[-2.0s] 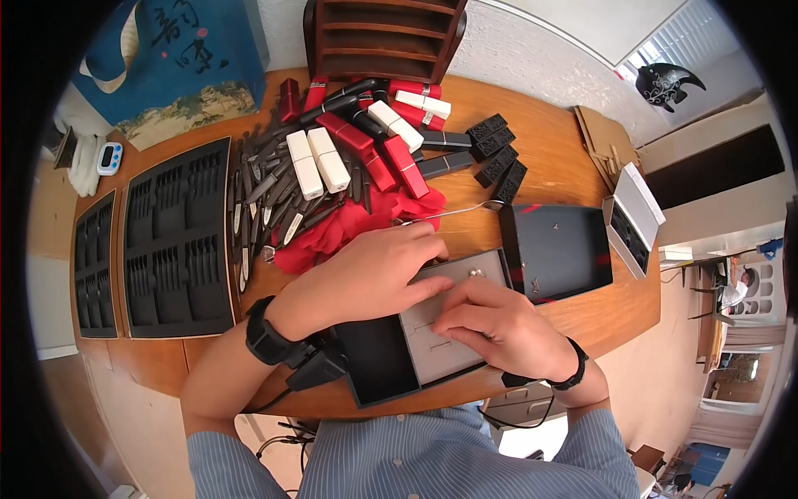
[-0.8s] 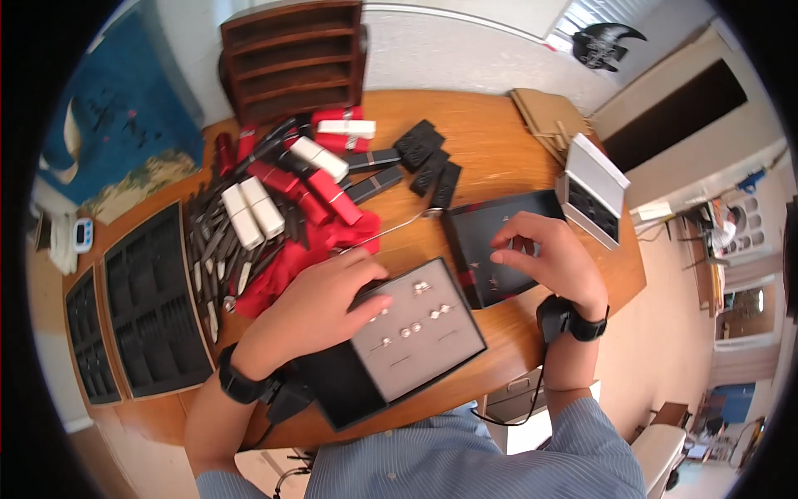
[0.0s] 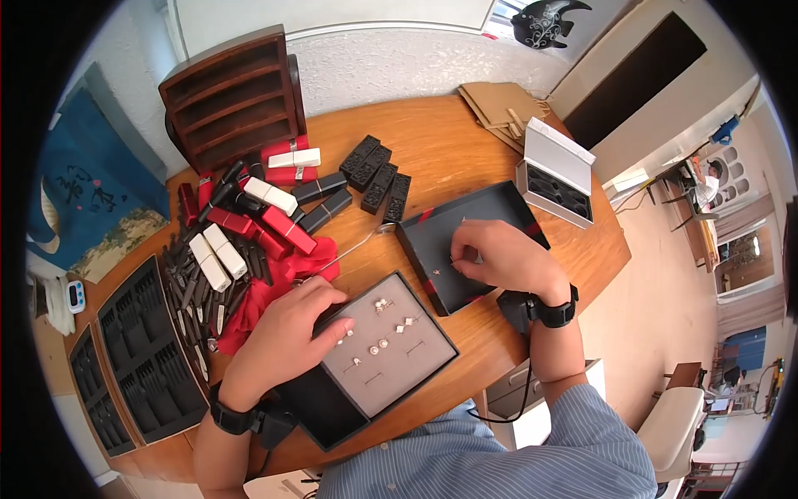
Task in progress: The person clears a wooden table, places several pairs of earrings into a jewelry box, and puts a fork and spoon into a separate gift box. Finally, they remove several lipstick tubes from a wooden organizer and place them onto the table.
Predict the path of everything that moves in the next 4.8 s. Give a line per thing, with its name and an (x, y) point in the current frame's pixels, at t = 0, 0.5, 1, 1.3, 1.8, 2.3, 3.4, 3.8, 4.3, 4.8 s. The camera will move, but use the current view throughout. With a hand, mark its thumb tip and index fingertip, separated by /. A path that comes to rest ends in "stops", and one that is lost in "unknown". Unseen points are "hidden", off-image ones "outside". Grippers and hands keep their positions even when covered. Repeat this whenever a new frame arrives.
small silver stud earring: (456, 264) (426, 285) (352, 366) (347, 366) (343, 373) (342, 377) (338, 370) (343, 370) stops
right hand: (462, 266)/(463, 260) (431, 281)/(430, 273) (370, 372)/(360, 365) (366, 367)/(354, 361) (361, 380)/(340, 360) (358, 380)/(347, 372) (370, 362)/(349, 352) (368, 374)/(359, 363) (373, 363)/(363, 347) (378, 354)/(373, 340)

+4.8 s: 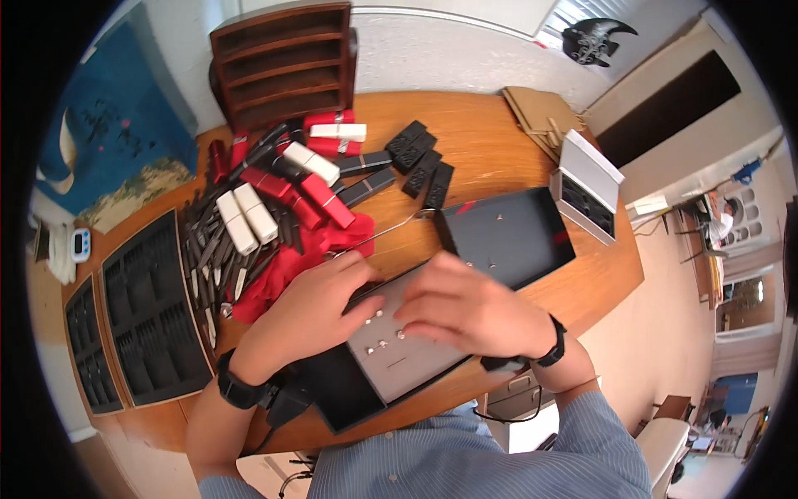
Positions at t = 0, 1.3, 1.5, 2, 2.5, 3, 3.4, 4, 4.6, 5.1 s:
tiny crystal stud earring: (470, 263) (460, 300) (458, 305) (450, 321) (449, 329) (447, 326) (451, 325) (449, 326) stops
right hand: (411, 337)/(409, 323) (462, 310)/(463, 294) (463, 314)/(459, 295) (462, 326)/(451, 321) (456, 336)/(455, 326) (453, 327)/(459, 323) (451, 325)/(452, 318) (454, 330)/(453, 321) (449, 325)/(451, 322) (459, 337)/(450, 327)

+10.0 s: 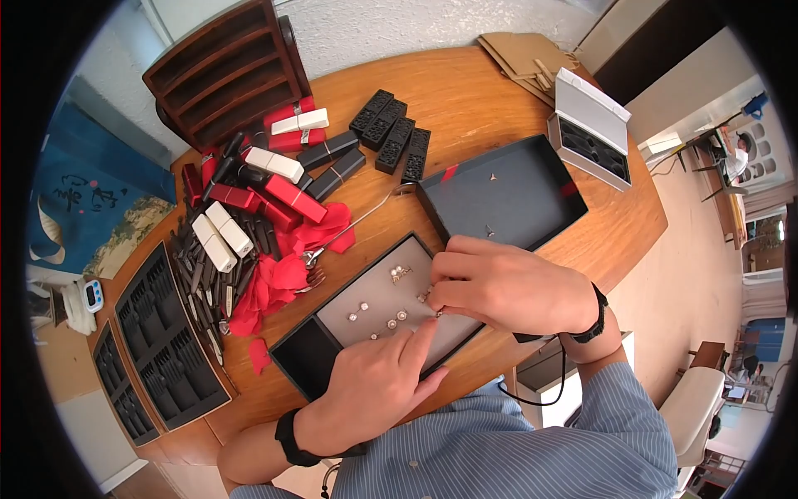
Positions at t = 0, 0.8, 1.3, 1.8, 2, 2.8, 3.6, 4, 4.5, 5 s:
left hand: (437, 372)/(430, 320) (435, 373)/(436, 328) (432, 371)/(433, 329) (426, 371)/(433, 326) (425, 373)/(438, 328) (424, 369)/(433, 324) (419, 368)/(433, 326) stops

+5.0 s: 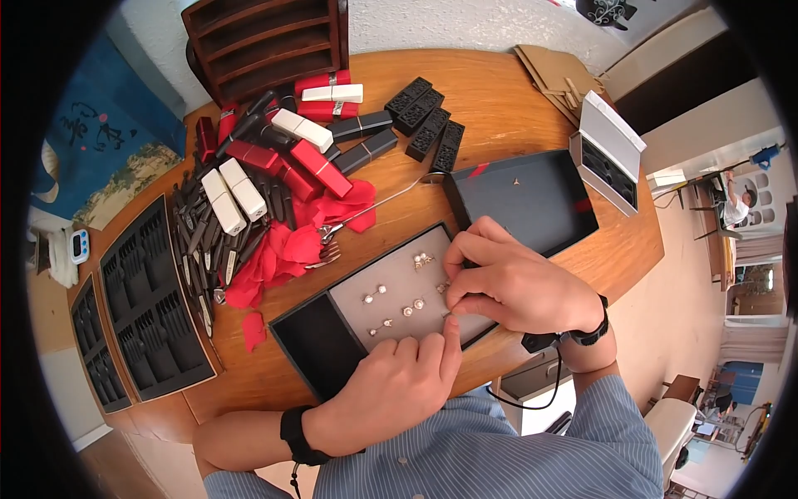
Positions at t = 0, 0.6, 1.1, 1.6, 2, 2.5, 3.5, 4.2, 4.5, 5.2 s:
tiny crystal stud earring: hidden hidden hidden hidden (517, 218) (474, 246) (443, 317) hidden hidden (444, 314)
left hand: (421, 363)/(444, 321) (425, 363)/(446, 320) (433, 367)/(447, 342) (426, 375)/(446, 344) (439, 364)/(451, 343) (438, 363)/(449, 343) (433, 374)/(437, 353) (442, 364)/(437, 347) (441, 363)/(437, 346) (410, 336)/(405, 323)
right hand: (461, 311)/(463, 304) (477, 285)/(474, 274) (537, 202)/(539, 190) (512, 240)/(516, 223) (523, 223)/(525, 211) (483, 253)/(486, 237) (456, 317)/(462, 313) (532, 200)/(532, 188) (540, 188)/(541, 172) (516, 196)/(520, 191)

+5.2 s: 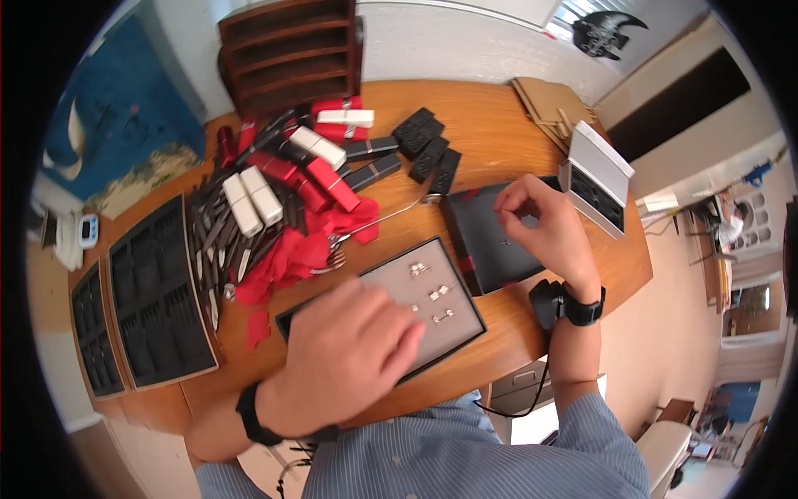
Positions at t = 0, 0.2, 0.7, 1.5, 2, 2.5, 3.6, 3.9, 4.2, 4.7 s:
small gold-toned stud earring: (497, 211) (469, 240) (406, 319) (392, 341) (395, 342) (396, 342) (400, 338) (400, 338) (400, 338) hidden
small dark silver stud earring: (505, 242) (505, 242) (505, 242) (505, 242) (505, 242) (505, 242) (505, 242) (506, 240) (471, 259) (387, 347)
left hand: (404, 333)/(400, 319) (382, 287)/(374, 261) (382, 299)/(373, 261) stops
right hand: (504, 216)/(508, 211) (472, 245)/(475, 232) (431, 321)/(414, 315) (408, 349)/(399, 340) (406, 347)/(403, 336) (408, 345)/(406, 338) (517, 245)/(520, 231) (512, 236)/(514, 232) (482, 257)/(481, 247) (401, 357)/(384, 338)

